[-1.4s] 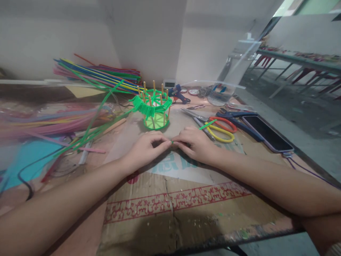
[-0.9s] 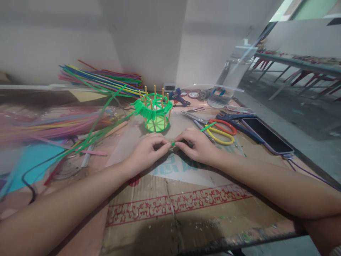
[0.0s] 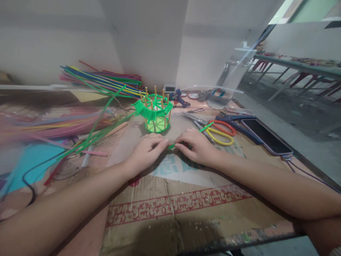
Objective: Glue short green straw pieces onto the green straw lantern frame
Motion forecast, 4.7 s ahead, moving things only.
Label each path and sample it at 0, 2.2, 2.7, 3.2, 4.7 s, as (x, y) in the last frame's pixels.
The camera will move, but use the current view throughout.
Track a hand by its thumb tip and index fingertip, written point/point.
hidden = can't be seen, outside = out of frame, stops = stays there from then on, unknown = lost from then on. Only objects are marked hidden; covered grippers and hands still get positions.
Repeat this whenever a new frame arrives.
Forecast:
long green straw: (202, 129) (185, 48) (192, 80) (183, 86) (174, 134)
scissors with red and yellow handles: (211, 129) (191, 140) (190, 146) (191, 149) (183, 155)
short green straw piece: (171, 147) (150, 115) hidden hidden hidden
left hand: (169, 141)/(166, 152) (152, 118)/(146, 126) (160, 130)/(156, 136) (161, 130)/(156, 136) (160, 137)/(158, 143)
right hand: (175, 145)/(175, 147) (188, 162)/(181, 143) (190, 166)/(179, 151) (181, 164)/(179, 151) (183, 130)/(173, 129)

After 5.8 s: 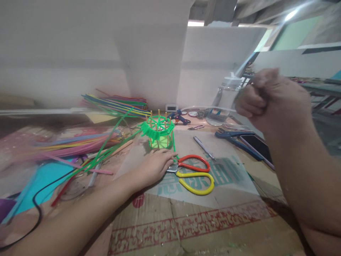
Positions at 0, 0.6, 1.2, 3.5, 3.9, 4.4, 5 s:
long green straw: (174, 143) (174, 143) (182, 138) (181, 132) (187, 131) (185, 126) (184, 128)
left hand: (173, 160)/(176, 158) (171, 159)/(174, 160) (171, 155)/(167, 159) (156, 154)/(158, 158) (168, 154)/(170, 153) (172, 159)/(171, 161) (171, 158)/(169, 158)
right hand: (253, 73)/(252, 94) (191, 153)/(184, 156) (179, 154)/(175, 157) (173, 153)/(169, 154) (174, 155)/(172, 158) (173, 154)/(168, 155) (174, 153)/(174, 154)

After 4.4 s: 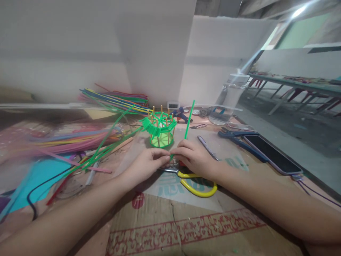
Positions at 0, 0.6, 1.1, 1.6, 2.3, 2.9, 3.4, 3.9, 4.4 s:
long green straw: (189, 124) (188, 127) (195, 132) (194, 132) (198, 134) (199, 132) (199, 132) (201, 132) (203, 136)
left hand: (174, 159)/(173, 161) (173, 158)/(171, 158) (173, 159)/(170, 161) (172, 156)/(169, 158) (171, 155)/(168, 161) (173, 159)/(170, 161) (172, 159)/(170, 161) (172, 160)/(169, 170) (170, 158)/(167, 162)

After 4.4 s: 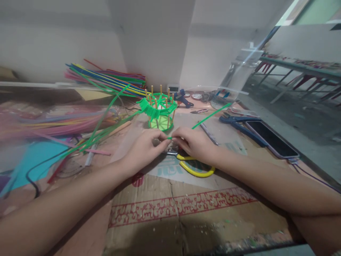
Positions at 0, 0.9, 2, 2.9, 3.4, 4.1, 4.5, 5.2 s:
long green straw: (205, 119) (207, 133) (197, 115) (215, 116) (207, 113) (212, 111) (209, 110) (188, 94)
left hand: (169, 141)/(166, 145) (171, 141)/(167, 146) (167, 131)/(163, 140) (171, 137)/(171, 144) (171, 138)/(171, 141) (172, 137)/(171, 144) (172, 145)/(171, 150) (172, 139)/(172, 150)
right hand: (173, 139)/(172, 140) (174, 141)/(173, 144) (176, 149)/(176, 148) (172, 133)/(176, 137) (175, 131)/(177, 136) (169, 135)/(175, 137) (166, 141)/(173, 142) (170, 134)/(174, 137)

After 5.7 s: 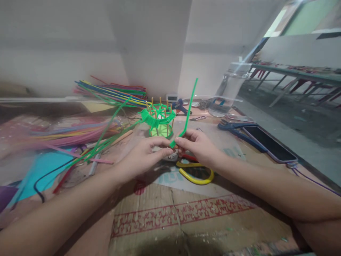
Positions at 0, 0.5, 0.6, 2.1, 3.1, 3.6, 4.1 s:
long green straw: (189, 112) (194, 114) (196, 110) (160, 67) (145, 59) (201, 73) (200, 81)
scissors with red and yellow handles: (186, 165) (186, 165) (186, 165) (180, 163) (196, 150) (196, 160) (195, 160)
left hand: (171, 150)/(175, 152) (171, 148)/(172, 152) (171, 149)/(172, 152) (151, 124)/(148, 135) (146, 118)/(141, 129) (161, 140)/(156, 148) (162, 140)/(157, 149)
right hand: (173, 140)/(176, 143) (172, 143)/(175, 143) (171, 143)/(175, 143) (187, 166)/(173, 155) (193, 165)/(181, 148) (194, 184)/(177, 157) (197, 181)/(177, 158)

